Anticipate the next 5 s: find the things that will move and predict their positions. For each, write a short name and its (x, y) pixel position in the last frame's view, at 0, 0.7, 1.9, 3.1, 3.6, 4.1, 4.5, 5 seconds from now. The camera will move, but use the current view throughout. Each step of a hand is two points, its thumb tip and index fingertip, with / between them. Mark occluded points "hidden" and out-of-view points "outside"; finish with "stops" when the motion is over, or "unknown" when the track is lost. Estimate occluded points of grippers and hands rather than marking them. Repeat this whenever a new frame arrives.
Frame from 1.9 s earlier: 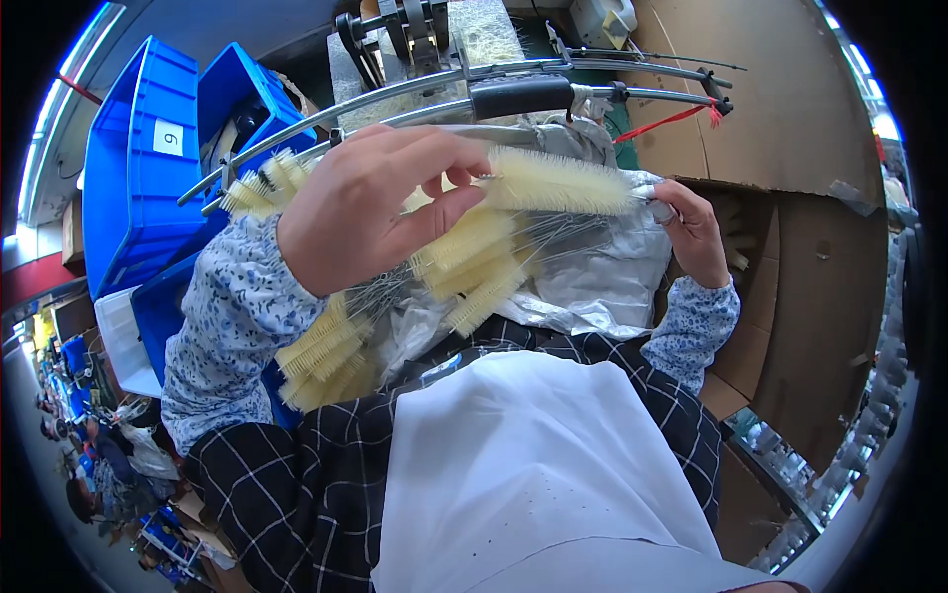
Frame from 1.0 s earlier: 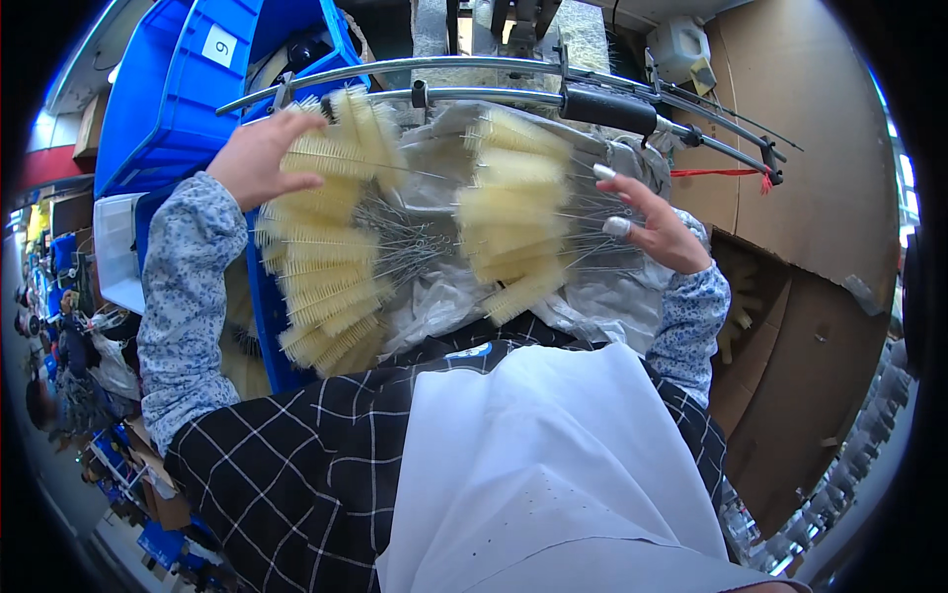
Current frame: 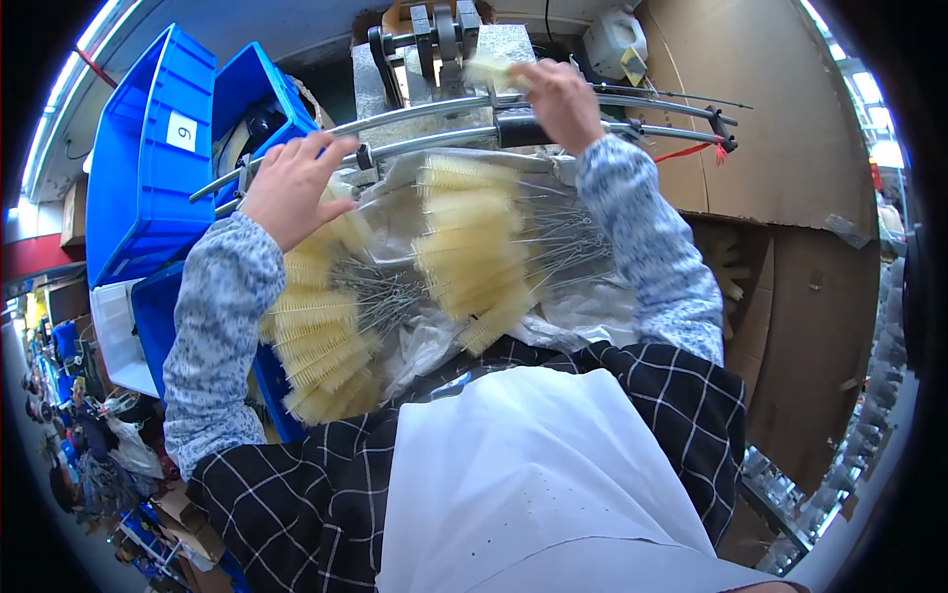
yellow bottle brush: (496, 73) (508, 64) (516, 57) (486, 59) (527, 57) (547, 56) (586, 110) (639, 171)
yellow bottle brush: hidden (327, 243) (275, 210) (242, 224) (248, 219) (281, 238) hidden hidden
left hand: (339, 208)/(357, 147) (311, 243)/(324, 223) (228, 222)/(229, 195) (199, 237)/(198, 212) (198, 235)/(197, 212) (248, 253)/(251, 226) (497, 159)/(503, 83) (613, 178)/(626, 141)
right hand: (525, 95)/(507, 83) (534, 72)/(523, 63) (563, 74)/(563, 56) (540, 73)/(540, 60) (595, 60)/(588, 48) (618, 74)/(608, 64) (662, 152)/(652, 138) (686, 166)/(660, 152)

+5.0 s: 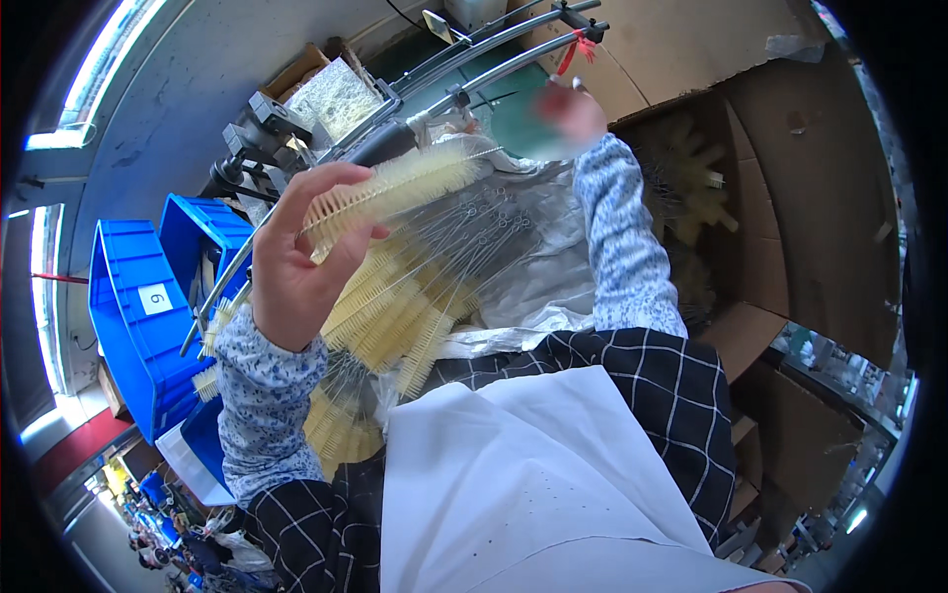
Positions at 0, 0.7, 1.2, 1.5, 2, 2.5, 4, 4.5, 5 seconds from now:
yellow bottle brush: (397, 188) (445, 200) (489, 192) (486, 196) (476, 203) (447, 168) (455, 150) stops
pink thread snips on a red cord: hidden (799, 256) (693, 263) (651, 249) (652, 235) (763, 290) (584, 140) (578, 148) (565, 146)
left hand: (365, 224)/(360, 172) (393, 239)/(420, 179) (452, 235)/(507, 173) (465, 243)/(530, 191) (457, 262)/(508, 229) (392, 217)/(431, 160) (436, 192)/(464, 119) (438, 197)/(459, 131) (436, 199)/(461, 132)
right hand: (578, 76)/(544, 79) (791, 186)/(776, 170) (633, 194)/(649, 151) (574, 199)/(596, 147) (572, 178)/(592, 144) (752, 248)/(746, 204) (592, 166)/(582, 156) (583, 172)/(585, 160) (575, 172)/(581, 157)

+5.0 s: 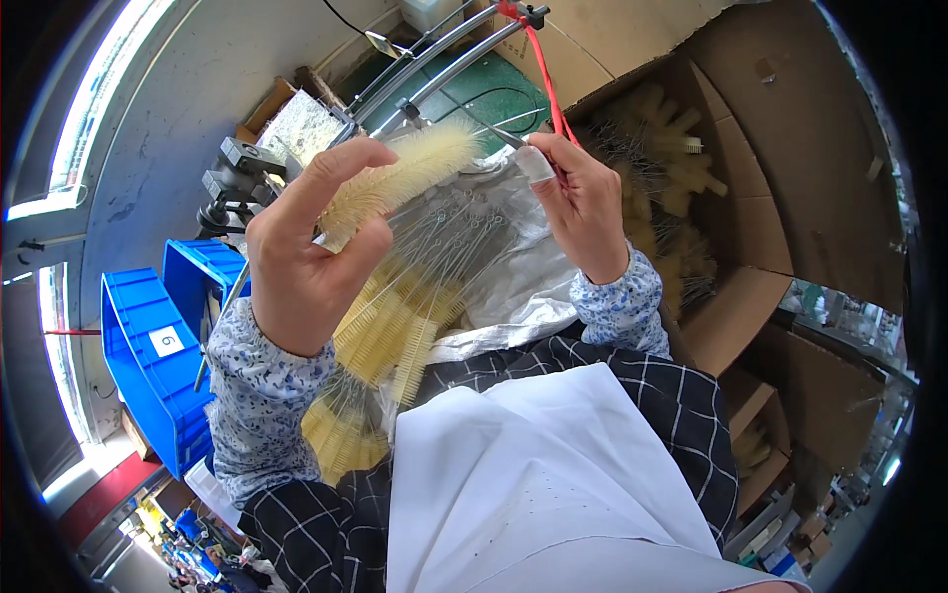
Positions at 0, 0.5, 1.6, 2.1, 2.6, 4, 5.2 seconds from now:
yellow bottle brush: (394, 175) (360, 295) (333, 327) stops
yellow bottle brush: hidden hidden (232, 402) (309, 247) (315, 127) (296, 137) (328, 95)
yellow bottle brush: hidden hidden hidden hidden (274, 406) (212, 461) (222, 407)
left hand: (372, 223)/(381, 155) (347, 326)/(346, 290) (201, 438)/(188, 427) (256, 387)/(223, 361) (273, 422)/(253, 400) (196, 488)/(177, 464) (204, 430)/(191, 412)
right hand: (525, 166)/(530, 149) (556, 89)/(562, 58) (327, 274)/(296, 247) (297, 251)/(280, 248) (316, 130)/(299, 129) (325, 123)/(314, 112) (354, 59)/(350, 52)

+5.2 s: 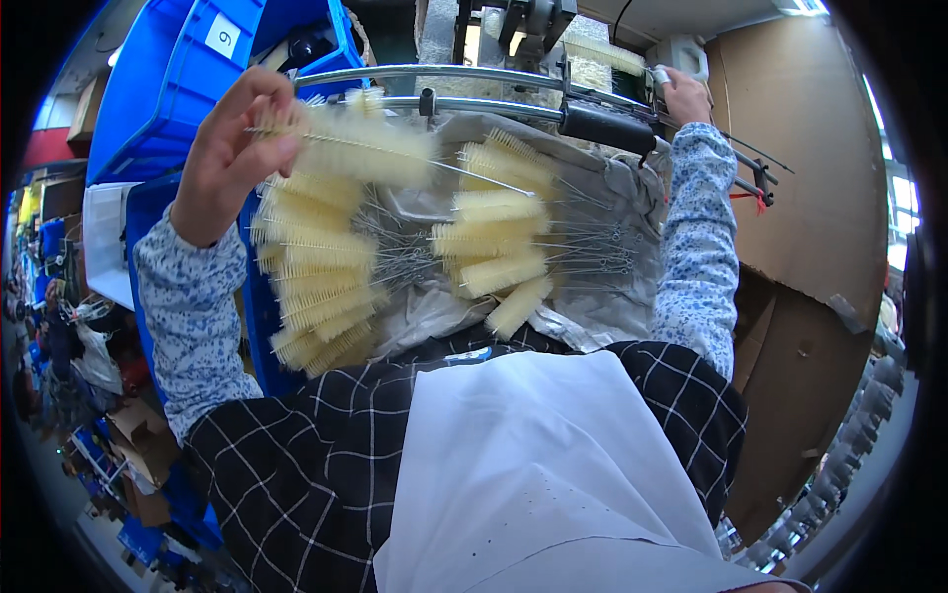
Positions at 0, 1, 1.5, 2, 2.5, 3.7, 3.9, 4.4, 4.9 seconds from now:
yellow bottle brush: (603, 55) (512, 167) (512, 167) (512, 167) (512, 167) hidden hidden hidden hidden
yellow bottle brush: (353, 145) (583, 58) (580, 56) (583, 49) (575, 48) (605, 58) (623, 64) (506, 199) (506, 199)
yellow bottle brush: hidden (318, 189) (312, 180) (320, 166) (291, 156) (388, 130) (439, 136) (577, 63) (576, 56)
yellow bottle brush: hidden (379, 126) (379, 126) (379, 126) (379, 126) hidden hidden hidden (372, 153)
left hand: (285, 141)/(292, 103) (296, 201)/(307, 163) (273, 178)/(277, 149) (262, 178)/(266, 144) (229, 172)/(229, 138) (298, 128)/(309, 97) (371, 118)/(377, 95) (417, 107)/(435, 54) (347, 139)/(363, 121)
right hand: (667, 76)/(665, 67) (611, 77)/(603, 62) (607, 75)/(602, 60) (605, 64)/(595, 42) (622, 80)/(627, 63) (664, 79)/(662, 71) (688, 110)/(677, 96) (599, 95)/(592, 76) (601, 72)/(592, 59)

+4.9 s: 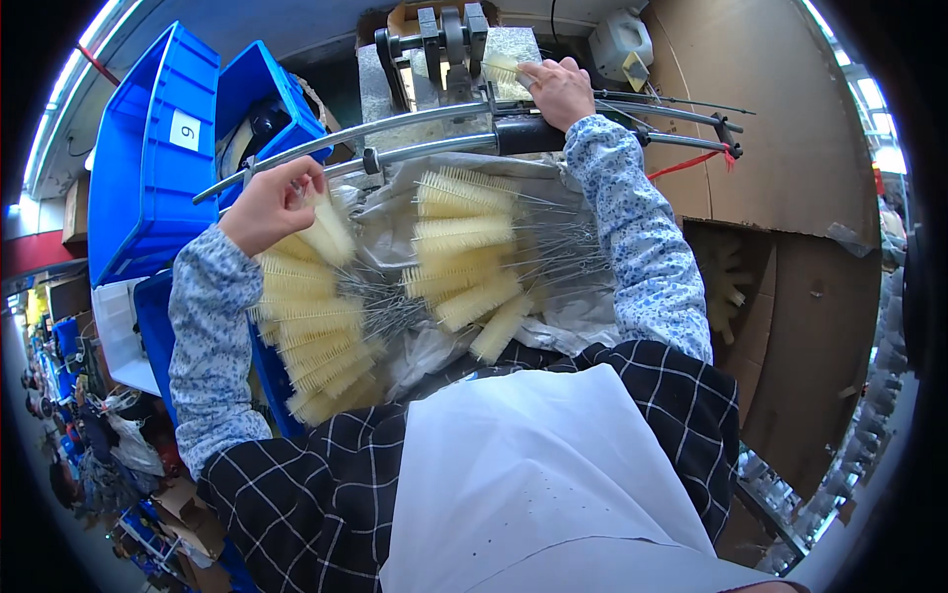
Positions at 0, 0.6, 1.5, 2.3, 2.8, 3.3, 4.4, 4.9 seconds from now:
yellow bottle brush: (505, 68) (519, 60) (424, 70) (541, 62) (463, 207) (463, 207) hidden hidden
yellow bottle brush: (326, 225) (278, 215) (243, 197) (275, 165) (419, 162) (515, 70) (525, 61) (463, 63)
yellow bottle brush: hidden hidden hidden hidden hidden (287, 213) (465, 216) (462, 203)
left hand: (305, 216)/(315, 196) (230, 184)/(223, 180) (197, 196)/(188, 170) (209, 151)/(210, 115) (407, 165)/(397, 120) (269, 214)/(265, 186) (431, 238)/(443, 225) (309, 185)/(307, 151)
right hand: (530, 78)/(519, 67) (568, 80)/(576, 54) (479, 83)/(476, 73) (606, 68)/(598, 62) (459, 177)/(439, 157) (545, 80)/(532, 67) (574, 76)/(582, 58) (514, 80)/(514, 71)

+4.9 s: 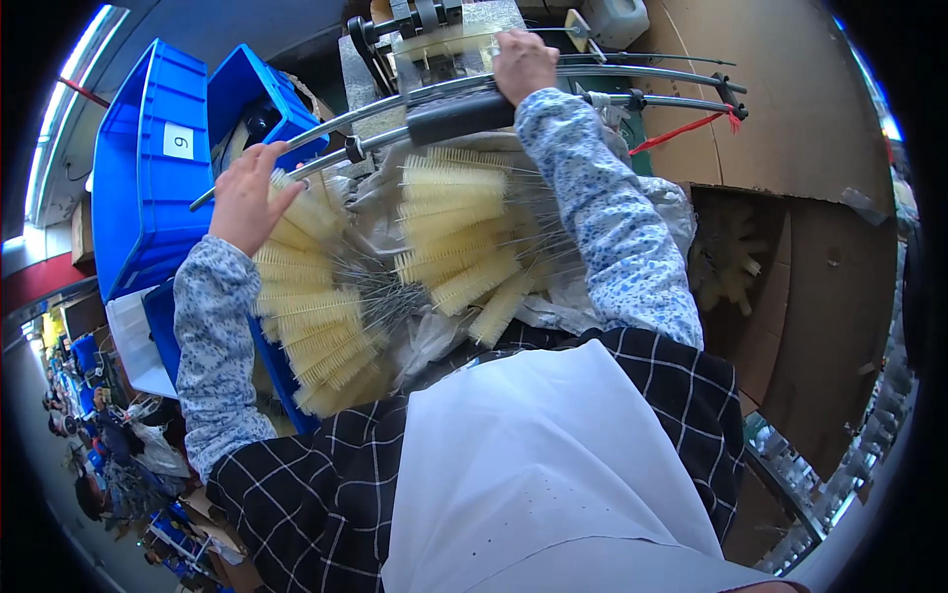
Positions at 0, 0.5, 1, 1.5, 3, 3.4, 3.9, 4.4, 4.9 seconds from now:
yellow bottle brush: (446, 42) (427, 46) (506, 32) hidden hidden hidden hidden hidden hidden
yellow bottle brush: (453, 184) (453, 185) (413, 207) (423, 234) (609, 186) (622, 166) (652, 150) (686, 159) (715, 167)
left hand: (296, 181)/(291, 148) (431, 197)/(428, 163) (346, 233)/(344, 215) (366, 269)/(335, 279) (560, 187)/(586, 174) (581, 176)/(619, 158) (646, 173)/(684, 167) (679, 177)/(723, 182) (733, 198)/(740, 199)
right hand: (502, 53)/(502, 45) (488, 56)/(485, 46) (574, 30)/(573, 20) (646, 164)/(627, 131) (721, 229)/(732, 206) (757, 180)/(741, 168) (737, 159)/(729, 132) (804, 284)/(802, 280) (771, 221)/(736, 199)

